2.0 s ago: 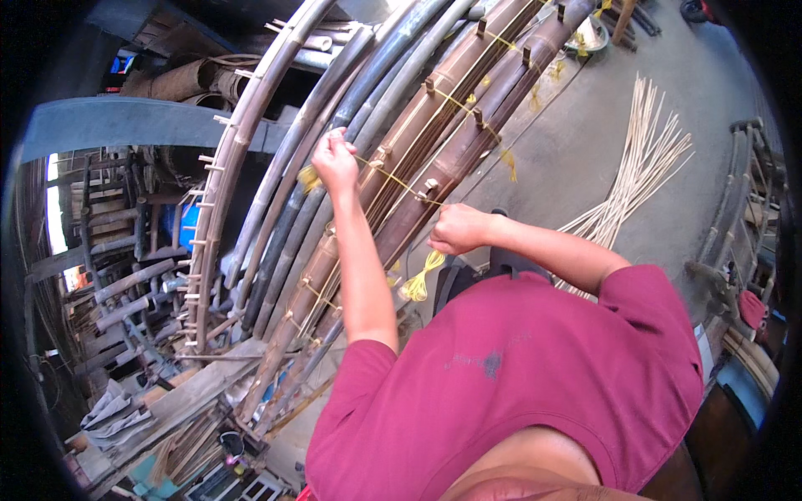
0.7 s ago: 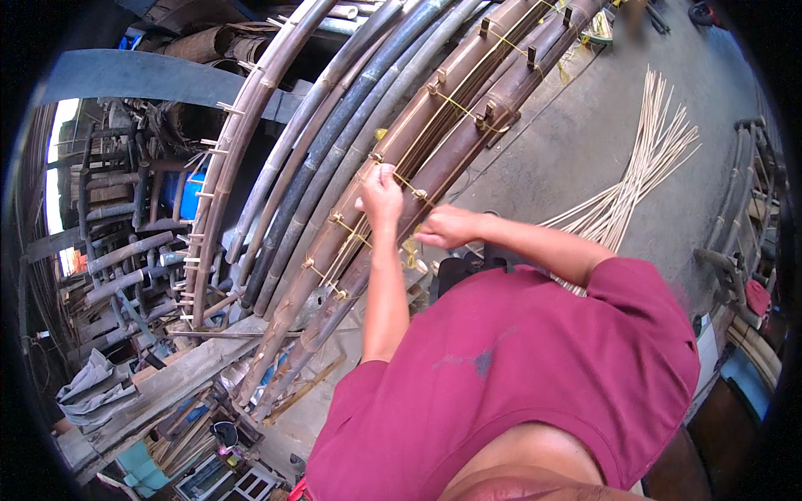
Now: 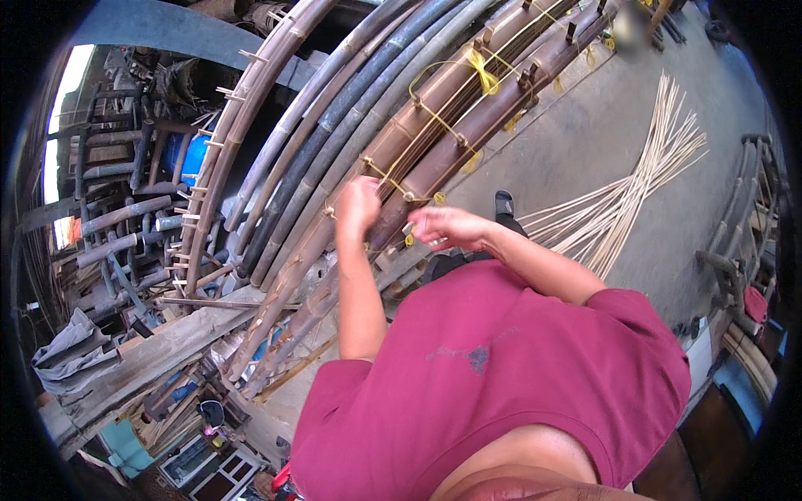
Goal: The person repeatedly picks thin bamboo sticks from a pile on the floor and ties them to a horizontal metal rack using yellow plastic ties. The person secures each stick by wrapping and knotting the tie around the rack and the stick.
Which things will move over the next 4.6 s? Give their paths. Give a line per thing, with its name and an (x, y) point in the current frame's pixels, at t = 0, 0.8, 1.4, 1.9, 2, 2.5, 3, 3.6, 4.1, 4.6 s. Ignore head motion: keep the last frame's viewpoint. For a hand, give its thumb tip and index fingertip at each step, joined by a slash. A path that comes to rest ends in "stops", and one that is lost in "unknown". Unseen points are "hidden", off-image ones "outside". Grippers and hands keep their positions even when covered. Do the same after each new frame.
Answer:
yellow plastic tie: (344, 223) (344, 223) (349, 225) (332, 224) (331, 226) (355, 225) (388, 175) hidden hidden hidden
left hand: (373, 183)/(372, 181) (385, 174)/(388, 175) (321, 183)/(322, 185) (352, 219)/(355, 217) (352, 220)/(356, 215) (298, 164)/(310, 164) (403, 83)/(387, 70) (385, 11)/(368, 22) (661, 138)/(661, 135) (580, 106)/(572, 109)
right hand: (419, 223)/(416, 229) (412, 236)/(429, 234) (391, 278)/(391, 272) (306, 207)/(330, 182) (302, 206)/(324, 199) (385, 278)/(399, 274) (462, 233)/(462, 224) (585, 190)/(581, 191) (629, 183)/(625, 183) (634, 204)/(634, 207)

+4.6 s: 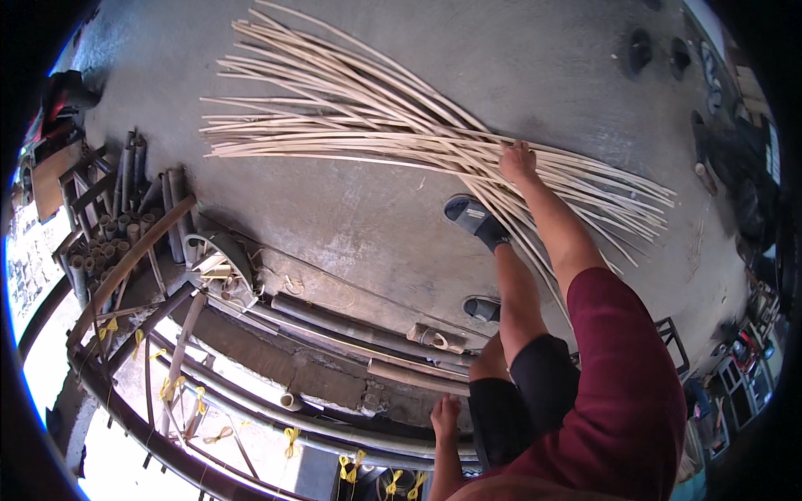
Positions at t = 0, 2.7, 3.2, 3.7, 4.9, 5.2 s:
thin bamboo stick: (464, 135) hidden hidden hidden (168, 470) (167, 460)

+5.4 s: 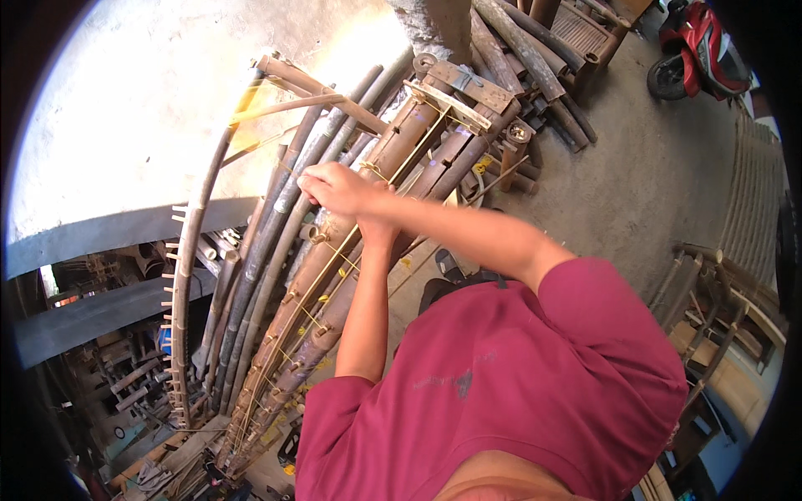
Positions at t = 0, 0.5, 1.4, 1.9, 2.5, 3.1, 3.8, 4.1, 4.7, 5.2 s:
thin bamboo stick: (336, 257) (340, 257) (324, 272) (315, 287) (307, 294) (317, 296) hidden hidden (316, 272) (308, 286)
yellow plastic tie: (380, 178) (396, 191) (387, 182) stops
yellow plastic tie: (442, 111) (442, 111) (458, 126) (420, 118) (414, 117) (409, 117) (450, 109) (435, 114) (445, 111) (445, 111)
left hand: (394, 190)/(386, 188) (386, 185)/(388, 186) (435, 139)/(426, 135) (437, 126)/(435, 126) (429, 129)/(425, 131) (431, 132)/(429, 133) (382, 62)/(384, 63) (392, 83)/(389, 85) (345, 254)/(339, 245) (339, 250)/(341, 245)
right hand: (302, 182)/(307, 195) (421, 245)/(438, 242) (504, 147)/(494, 147) (382, 104)/(398, 94) (365, 97)/(373, 98) (430, 117)/(452, 129) (466, 194)/(480, 195) (467, 196)/(480, 199) (394, 263)/(381, 267) (291, 231)/(308, 225)

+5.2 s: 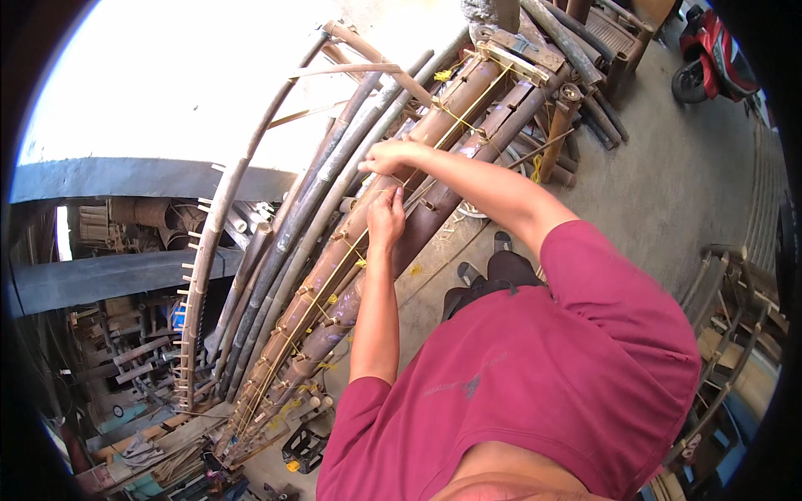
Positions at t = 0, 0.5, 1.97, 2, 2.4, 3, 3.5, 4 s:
thin bamboo stick: (341, 266) (364, 233) (364, 233) (364, 233) (348, 253) (336, 270) (328, 277) (312, 302)
yellow plastic tie: (391, 185) (409, 189) (402, 189) stops
yellow plastic tie: (318, 307) (318, 307) hidden hidden (317, 313) (300, 337) (322, 309) (316, 306)
left hand: (400, 190)/(400, 189) (354, 140)/(363, 140) (321, 199)/(326, 198) (325, 198)/(328, 198) (310, 286)/(308, 282) (316, 292)/(322, 294) (300, 250)/(303, 249) (301, 325)/(300, 318)
right hand: (353, 165)/(368, 166) (436, 258)/(449, 258) (387, 311)/(400, 309) (390, 311)/(401, 307) (359, 313)/(349, 319) (295, 355)/(318, 355) (357, 347)/(360, 338) (265, 346)/(263, 352)

